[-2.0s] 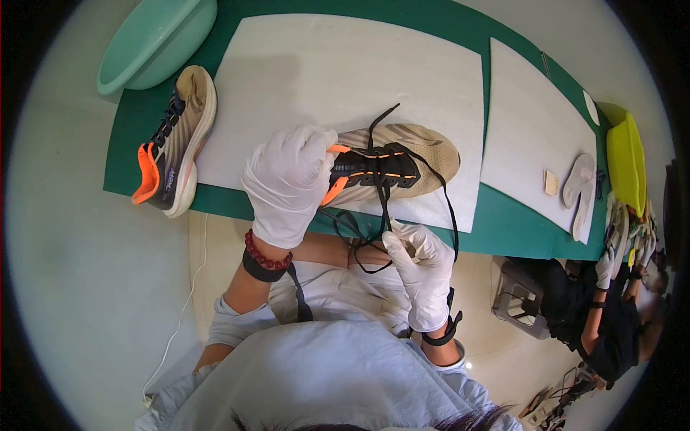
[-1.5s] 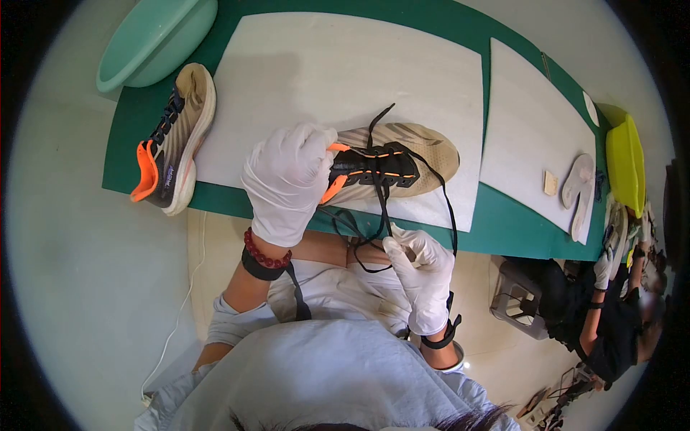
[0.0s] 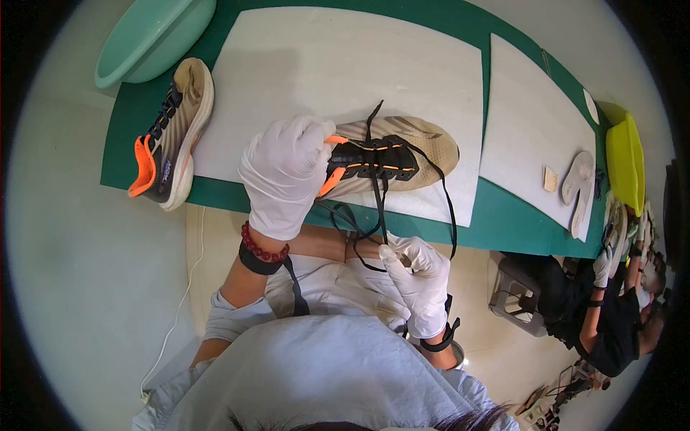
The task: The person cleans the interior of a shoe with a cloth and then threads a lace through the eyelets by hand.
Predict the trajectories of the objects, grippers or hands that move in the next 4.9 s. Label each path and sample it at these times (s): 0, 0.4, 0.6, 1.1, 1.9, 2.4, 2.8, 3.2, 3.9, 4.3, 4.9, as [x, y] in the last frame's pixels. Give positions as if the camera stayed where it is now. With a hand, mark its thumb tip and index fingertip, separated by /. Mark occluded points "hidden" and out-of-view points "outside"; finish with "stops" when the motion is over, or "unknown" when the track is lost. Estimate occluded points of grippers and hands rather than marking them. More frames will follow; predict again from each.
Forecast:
black shoelace: [382, 201] [382, 203] [381, 203] [383, 198] [377, 185] [383, 192] [383, 196] [382, 198] [380, 203] stops
right hand: [381, 249]/[394, 258] [381, 252]/[394, 262] [380, 253]/[393, 262] [390, 217]/[411, 195] [373, 199]/[382, 180] [382, 213]/[389, 215] [383, 224]/[391, 231] [382, 228]/[392, 236] [381, 240]/[391, 246] [381, 243]/[389, 247] [379, 247]/[395, 259]

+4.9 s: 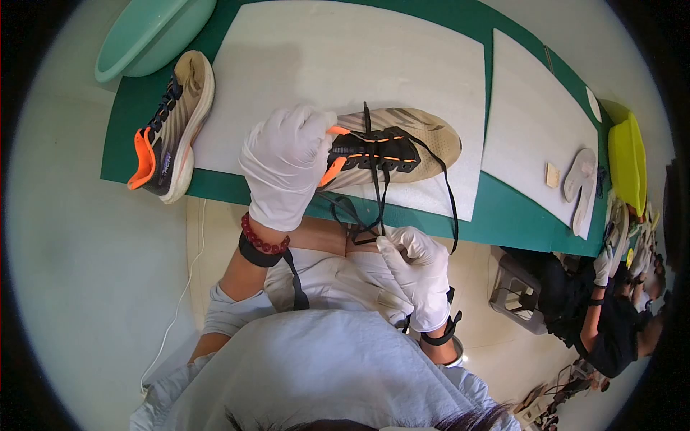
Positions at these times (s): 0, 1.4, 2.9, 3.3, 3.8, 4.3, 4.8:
black shoelace: [382, 199] [380, 203] [380, 205] [378, 209] [377, 212] stops
right hand: [380, 241]/[396, 252] [381, 255]/[391, 256] [380, 265]/[391, 268] [377, 272]/[391, 272] [376, 278]/[390, 278] [375, 280]/[388, 280] [375, 285]/[388, 282]

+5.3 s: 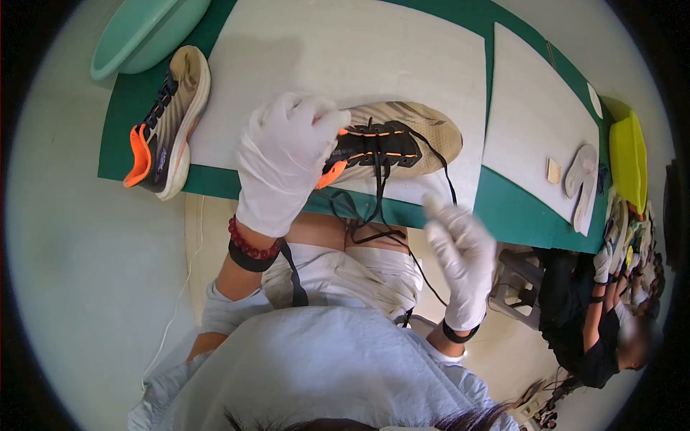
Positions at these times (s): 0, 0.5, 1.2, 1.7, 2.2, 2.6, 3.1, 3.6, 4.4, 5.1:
black shoelace: [379, 194] [384, 188] [383, 189] [382, 188] [380, 188] [381, 187] [383, 184] [380, 198] [382, 212] [442, 177]
left hand: [326, 141]/[338, 120] [334, 147]/[344, 130] [340, 135]/[346, 125] [339, 135]/[344, 122] [338, 136]/[343, 123] [334, 132]/[343, 117] stops
right hand: [428, 228]/[431, 202] [371, 121]/[369, 118] [368, 128]/[381, 131] [403, 154]/[389, 115] [390, 152]/[373, 125] [416, 139]/[411, 114] [380, 196]/[390, 197] [355, 277]/[360, 274] [594, 282]/[596, 274] [531, 201]/[541, 186]

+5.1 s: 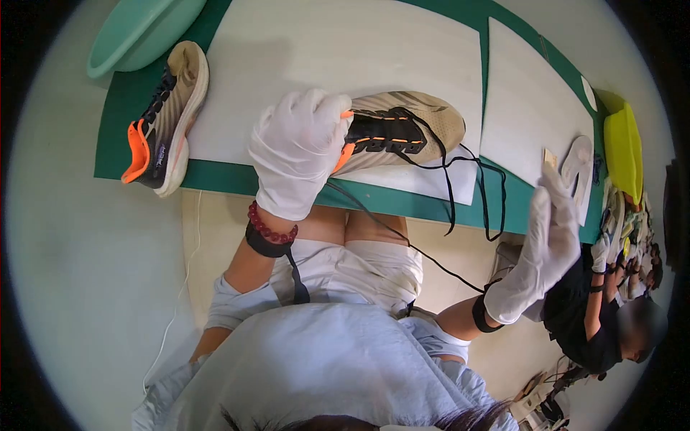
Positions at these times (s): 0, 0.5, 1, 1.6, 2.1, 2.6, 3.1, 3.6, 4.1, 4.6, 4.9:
black shoelace: [444, 165] [476, 167] [399, 184] [398, 184] [399, 187] [399, 184] [400, 187] [442, 208] [457, 173] [417, 201] [403, 120]
left hand: [339, 118]/[341, 106] [344, 119]/[336, 89] [367, 166]/[368, 148] [372, 159]/[370, 151] [368, 148]/[365, 141] [366, 155]/[367, 150] [379, 155]/[366, 144] [381, 155]/[367, 144] [381, 154]/[362, 150] unknown
right hand: [531, 187]/[540, 172] [404, 158]/[419, 129] [423, 154]/[425, 137] [389, 128]/[396, 143] [392, 122]/[394, 133] [426, 157]/[435, 130] [422, 156]/[436, 138] [492, 212]/[480, 178] [563, 171]/[577, 153] [461, 142]/[466, 133] [429, 64]/[443, 34]

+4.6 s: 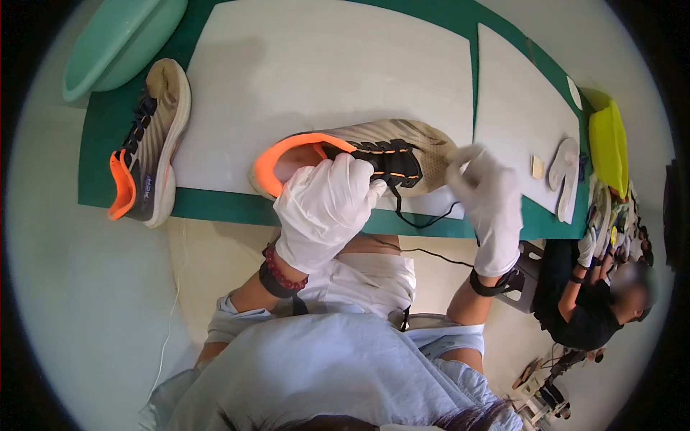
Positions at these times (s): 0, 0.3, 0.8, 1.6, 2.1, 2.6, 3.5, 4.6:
beige and black sneaker with orange collar: [356, 157] [353, 157] [369, 154] [374, 159] [371, 158] [388, 162] [370, 160] [369, 163]
black shoelace: [412, 223] [399, 146] [399, 151] [396, 186] [400, 177] [399, 136] stops
right hand: [454, 164]/[460, 154] [428, 89]/[444, 56] [402, 214]/[431, 184] [380, 254]/[390, 223] [442, 174]/[445, 159] [394, 156]/[405, 159] [410, 154]/[412, 157] [380, 163]/[403, 160]

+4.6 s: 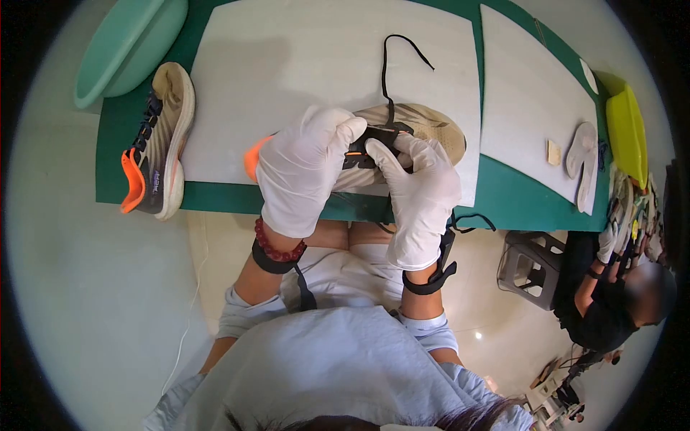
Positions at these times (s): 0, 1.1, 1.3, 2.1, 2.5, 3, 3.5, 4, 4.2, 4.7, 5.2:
left hand: [354, 125]/[348, 122] [364, 134]/[362, 124] [354, 135]/[362, 121] [353, 130]/[355, 123] stops
right hand: [372, 148]/[397, 145] [380, 145]/[386, 151] [384, 151]/[392, 160] [385, 161]/[395, 168] [385, 165]/[395, 171] [371, 153]/[393, 156] [381, 150]/[395, 158] [386, 156]/[399, 169] [386, 157]/[399, 168] [376, 161]/[399, 171] [380, 148]/[395, 154]

